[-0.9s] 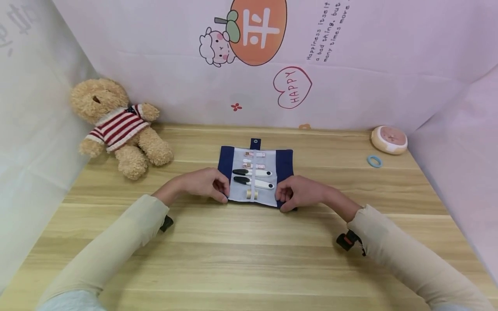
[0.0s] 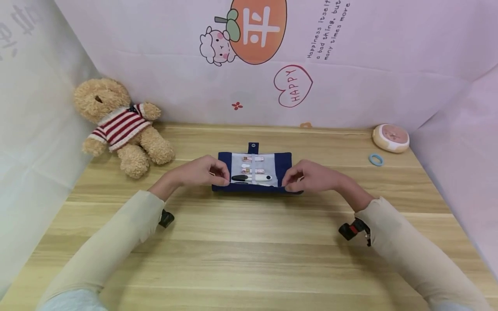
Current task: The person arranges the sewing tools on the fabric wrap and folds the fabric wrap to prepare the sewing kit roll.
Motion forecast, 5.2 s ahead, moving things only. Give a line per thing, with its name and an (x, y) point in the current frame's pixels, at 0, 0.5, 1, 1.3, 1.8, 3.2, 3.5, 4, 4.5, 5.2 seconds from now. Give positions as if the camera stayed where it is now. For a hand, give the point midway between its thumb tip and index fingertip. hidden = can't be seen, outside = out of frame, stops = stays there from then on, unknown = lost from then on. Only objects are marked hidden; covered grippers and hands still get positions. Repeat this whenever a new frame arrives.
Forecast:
left hand: (232, 185) (233, 170) (247, 167) (254, 179) (253, 180) (250, 176) (248, 175) (255, 181) stops
right hand: (290, 189) (287, 169) (284, 169) (284, 168) (271, 180) (274, 175) (274, 173) (274, 174) (266, 156) (263, 159)

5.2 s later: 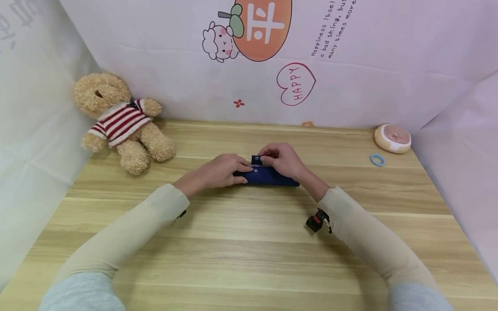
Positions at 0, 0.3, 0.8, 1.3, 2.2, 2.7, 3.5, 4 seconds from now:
right hand: (265, 157) (264, 163) (264, 170) stops

